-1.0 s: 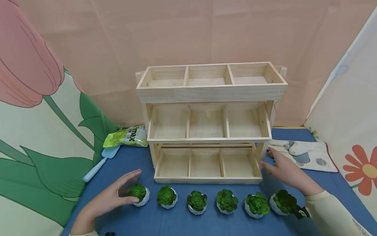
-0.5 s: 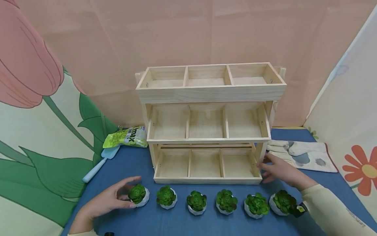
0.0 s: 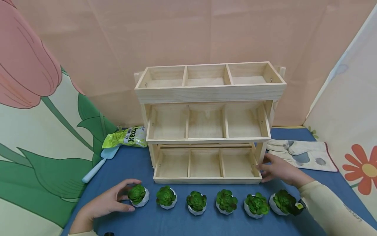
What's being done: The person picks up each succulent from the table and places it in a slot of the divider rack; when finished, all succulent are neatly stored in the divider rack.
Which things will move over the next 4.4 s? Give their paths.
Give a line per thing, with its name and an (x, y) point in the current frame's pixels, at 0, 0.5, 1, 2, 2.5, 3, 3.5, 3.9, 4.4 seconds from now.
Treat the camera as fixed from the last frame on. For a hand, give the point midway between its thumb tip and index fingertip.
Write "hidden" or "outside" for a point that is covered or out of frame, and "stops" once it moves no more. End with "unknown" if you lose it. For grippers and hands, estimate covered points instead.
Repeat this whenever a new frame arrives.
small green succulent in white pot: (138, 195) (138, 195) (138, 195) (138, 194) (144, 178) (154, 168) (164, 165) (171, 163) (175, 163)
left hand: (135, 193) (135, 194) (136, 195) (135, 193) (141, 179) (151, 168) (161, 164) (168, 163) (173, 162)

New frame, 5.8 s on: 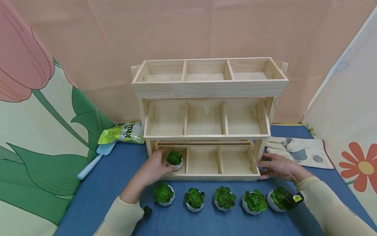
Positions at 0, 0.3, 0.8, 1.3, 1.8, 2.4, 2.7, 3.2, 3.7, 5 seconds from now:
small green succulent in white pot: (164, 194) (164, 194) (164, 194) (164, 194) (164, 194) (164, 194) (164, 194) (168, 179) (178, 168) (198, 156)
left hand: (171, 157) (169, 163) (165, 179) (164, 191) (164, 193) (165, 195) (164, 195) (169, 180) (178, 170) (197, 157)

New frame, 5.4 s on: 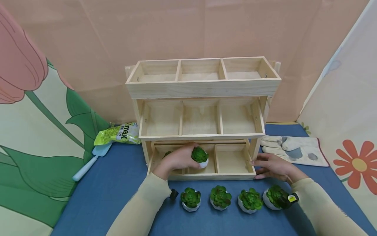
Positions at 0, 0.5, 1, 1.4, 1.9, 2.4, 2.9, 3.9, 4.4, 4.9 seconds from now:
left hand: (199, 159) (202, 163) (202, 158) (197, 159) (187, 186) (188, 195) (188, 198) (189, 199) (189, 199) (191, 197)

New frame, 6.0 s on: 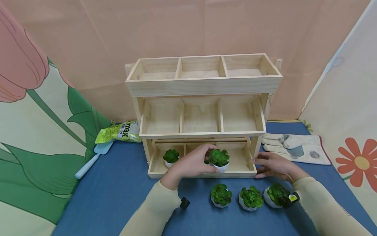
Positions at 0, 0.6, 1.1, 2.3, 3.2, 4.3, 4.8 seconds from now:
small green succulent in white pot: (219, 159) (234, 153) (237, 158) (234, 160) stops
left hand: (216, 159) (231, 153) (236, 156) (224, 154) (144, 146) (148, 156) (148, 156)

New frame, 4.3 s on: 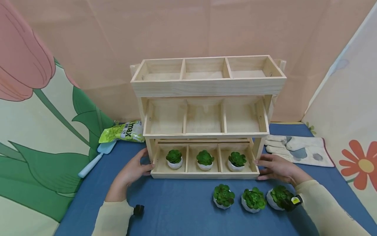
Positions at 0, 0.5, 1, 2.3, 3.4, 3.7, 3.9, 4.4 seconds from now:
right hand: (252, 159) (253, 158) (267, 151) (288, 192) (276, 195) stops

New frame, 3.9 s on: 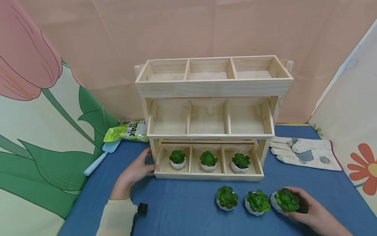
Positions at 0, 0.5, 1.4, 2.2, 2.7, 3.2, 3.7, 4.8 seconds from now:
small green succulent in white pot: (285, 201) (286, 200) (283, 178) (241, 145) (205, 127) (172, 117) (163, 120) (159, 125)
right hand: (281, 199) (282, 199) (278, 177) (237, 147) (203, 129) (169, 118) (161, 120) (167, 119)

